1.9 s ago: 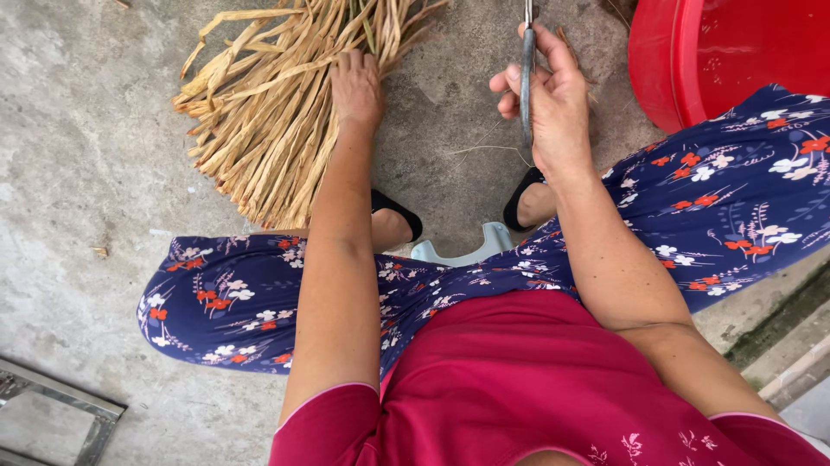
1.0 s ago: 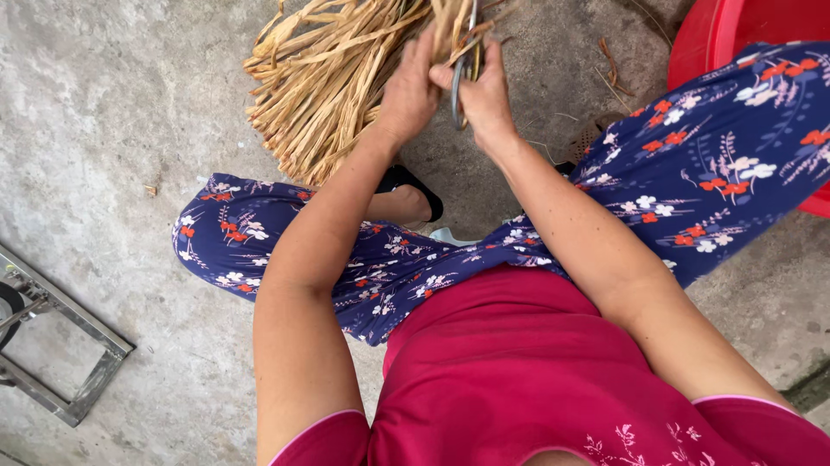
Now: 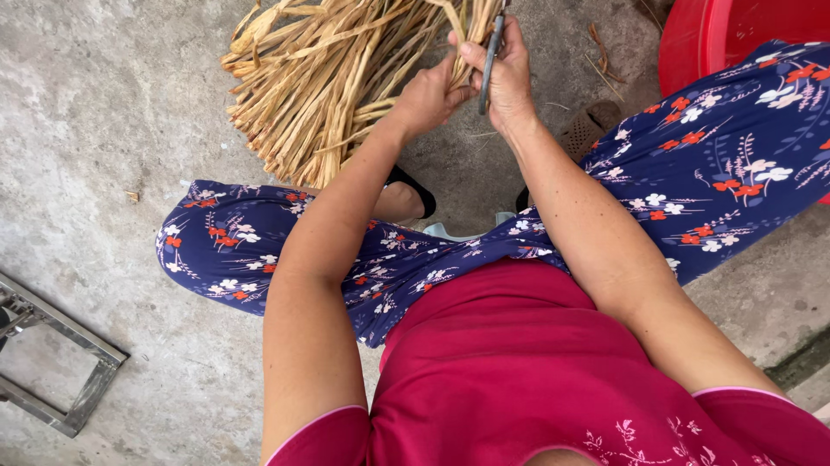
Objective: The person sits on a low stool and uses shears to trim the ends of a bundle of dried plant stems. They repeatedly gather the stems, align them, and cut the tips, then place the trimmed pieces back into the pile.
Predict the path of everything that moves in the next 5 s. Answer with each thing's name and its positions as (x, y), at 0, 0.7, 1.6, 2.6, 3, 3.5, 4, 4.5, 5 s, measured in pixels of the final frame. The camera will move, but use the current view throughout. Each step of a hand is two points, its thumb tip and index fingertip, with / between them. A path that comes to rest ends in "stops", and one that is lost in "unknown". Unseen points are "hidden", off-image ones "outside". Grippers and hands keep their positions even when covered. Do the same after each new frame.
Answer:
metal shears: (493, 49) (556, 48) (581, 40) (575, 28) (517, 46) (483, 76) (486, 82) (475, 80) (478, 78)
handful of dried plant stems: (475, 39) (490, 58) (432, 37) (340, 53) (389, 41) (404, 50) (407, 42) (411, 52) (407, 44)
left hand: (474, 94)/(458, 56) (469, 86)/(466, 80) (430, 52)/(441, 54) (336, 11)/(349, 11) (399, 27)/(409, 19) (423, 18)/(429, 19) (429, 26)/(433, 21) (416, 36)/(434, 29) (414, 25)/(420, 20)
right hand: (463, 45)/(478, 23) (529, 20)/(536, 14) (607, 5)/(591, 21) outside (484, 18)/(499, 6) (462, 109)/(485, 72) (466, 106)/(477, 91) (460, 115)/(480, 78) (461, 109)/(478, 76)

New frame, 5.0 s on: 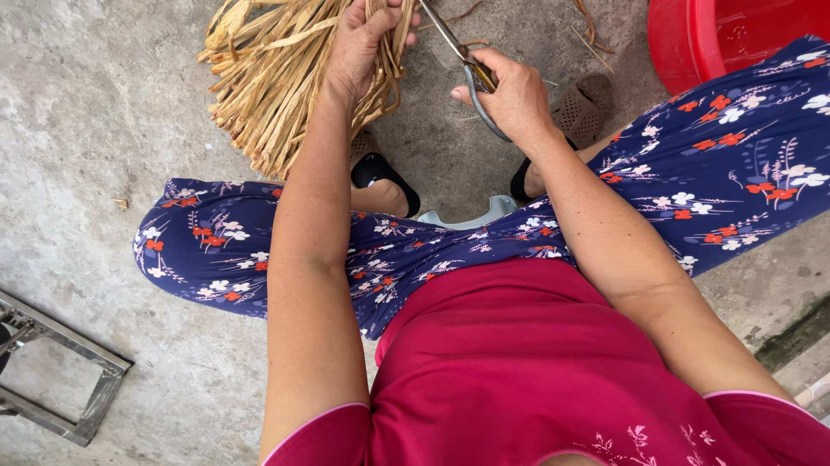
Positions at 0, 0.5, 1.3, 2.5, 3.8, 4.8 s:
metal shears: (467, 61) (462, 65) (451, 73) outside (530, 8) (530, 19)
handful of dried plant stems: (389, 28) (387, 32) (372, 1) outside (393, 7) (392, 6)
left hand: (396, 7)/(402, 2) (399, 16)/(394, 13) (383, 4)/outside outside/(404, 6) (408, 18)/(414, 6) (408, 14)/(413, 4)
right hand: (450, 95)/(467, 59) (447, 102)/(465, 69) (435, 103)/(450, 77) (503, 4)/outside (497, 26)/outside (494, 43)/(520, 17)

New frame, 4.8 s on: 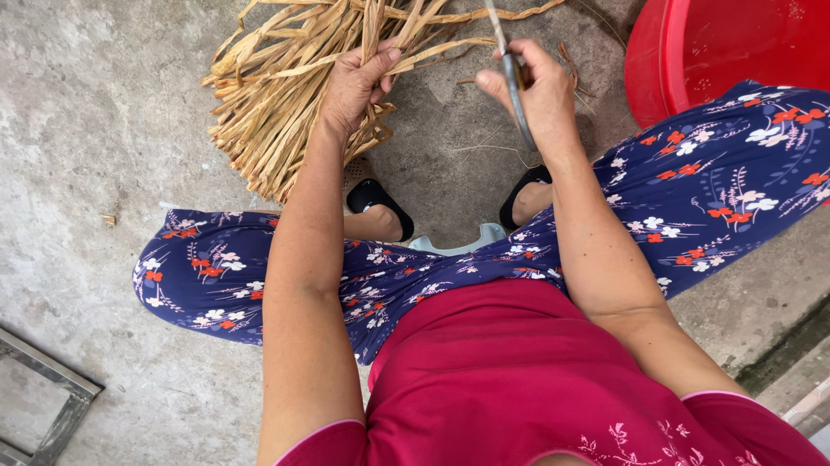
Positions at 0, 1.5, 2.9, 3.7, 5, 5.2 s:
metal shears: (507, 62) (457, 90) (518, 54) (524, 57) (494, 49) (484, 51)
handful of dried plant stems: (381, 47) (393, 54) (420, 91) (402, 72) (411, 62) (420, 81)
left hand: (396, 54)/(401, 45) (416, 63)/(422, 57) (425, 104)/(428, 92) (408, 86)/(413, 71) (416, 76)/(420, 66) (426, 98)/(426, 90)
right hand: (474, 81)/(498, 60) (443, 122)/(456, 92) (489, 82)/(510, 53) (509, 47)/(508, 56) (480, 57)/(479, 60) (480, 59)/(471, 60)

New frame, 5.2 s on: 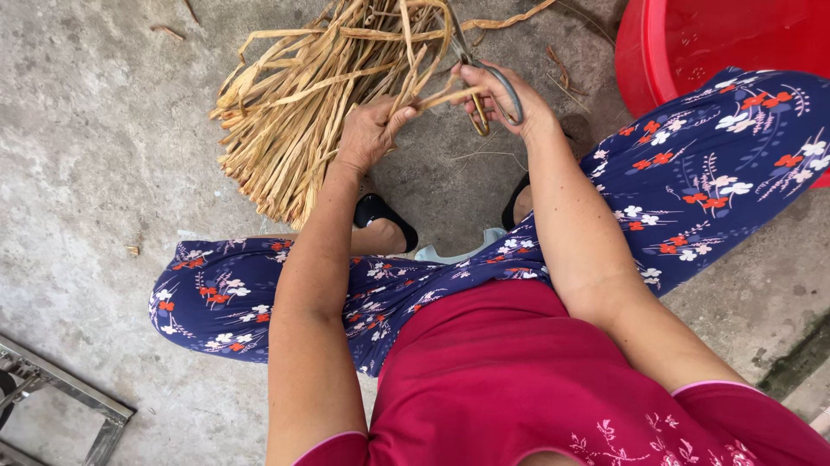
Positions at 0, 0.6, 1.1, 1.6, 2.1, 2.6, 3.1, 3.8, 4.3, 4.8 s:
metal shears: (468, 62) (529, 34) (561, 38) (660, 73) (467, 128) (474, 163) (475, 121) (504, 67) (375, 51) outside
handful of dried plant stems: (405, 98) (385, 95) (375, 90) (429, 111) (414, 160) (431, 171) (431, 171) (308, 118) (324, 101) (406, 68)
left hand: (414, 112)/(416, 105) (388, 100)/(386, 118) (379, 95)/(382, 114) (441, 134)/(432, 124) (465, 183)/(464, 146) (383, 105)/(344, 65) (427, 194)/(433, 132) (297, 47)/(300, 57) unknown
right hand: (464, 70)/(457, 72) (505, 23)/outside (539, 6)/(537, 5) (688, 3)/(692, 7) (474, 148)/(477, 128) (481, 174)/(494, 168) (476, 135)/(483, 127) (471, 49)/(485, 30) (333, 88)/(343, 27) outside

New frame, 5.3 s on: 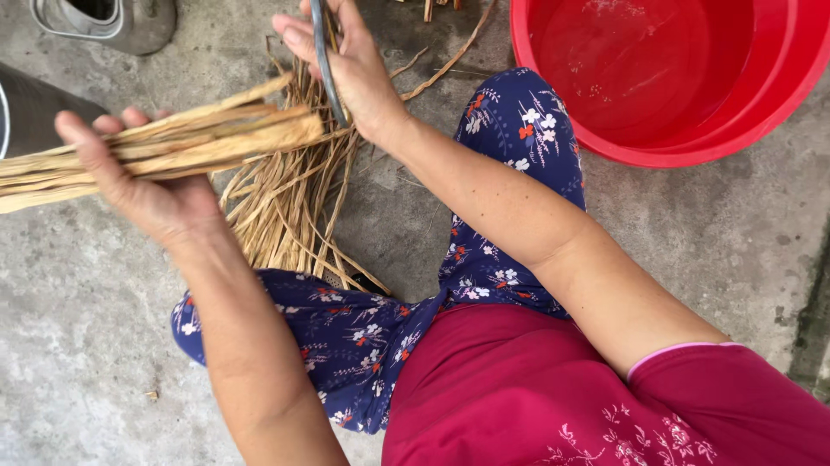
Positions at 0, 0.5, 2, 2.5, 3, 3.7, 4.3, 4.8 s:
metal shears: (326, 52) (348, 98) hidden (337, 100) (362, 89) (377, 85) (407, 53) (363, 102)
handful of dried plant stems: (162, 146) (180, 159) (305, 171) (295, 180) (285, 184) (295, 178) (298, 171) (310, 174)
left hand: (95, 132)/(87, 114) (201, 117)/(213, 98) (360, 143)/(366, 132) (337, 133)/(342, 118) (320, 147)/(338, 124) (330, 152)/(345, 133) (335, 158)/(345, 141) (355, 157)/(373, 144)
right hand: (289, 39)/(300, 10) (328, 62)/(332, 68) unknown

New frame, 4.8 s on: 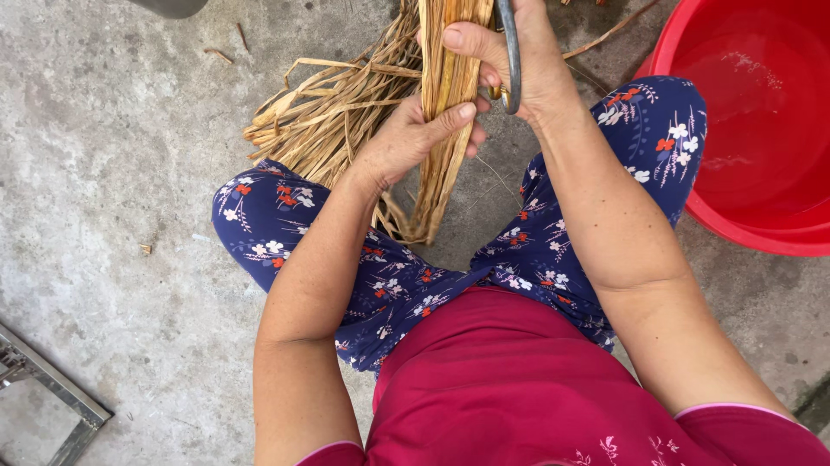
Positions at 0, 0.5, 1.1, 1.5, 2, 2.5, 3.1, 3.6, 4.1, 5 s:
metal shears: (507, 45) (489, 47) (488, 50) (468, 33) (484, 62) (493, 65) (485, 62) (445, 79) (455, 82) (500, 79)
handful of dried plant stems: (447, 91) (426, 88) (429, 91) (409, 95) (402, 94) (412, 99) (385, 92) (400, 94) (403, 94) (425, 107)
left hand: (465, 101)/(482, 98) (440, 80)/(454, 67) (445, 85)/(459, 72) (436, 87)/(435, 76) (434, 84)/(431, 75) (431, 82)/(437, 67) (394, 67)/(387, 46) (408, 65)/(407, 53) (415, 71)/(415, 57) (448, 95)/(455, 79)
right hand: (454, 31)/(457, 7) (465, 18)/(472, 7) (468, 18)/(470, 17) (450, 24)/outside (475, 18)/(476, 15) (466, 29)/(475, 38) (440, 75)/(466, 27) (411, 120)/(439, 52) (420, 107)/(440, 61) (465, 51)/(480, 30)

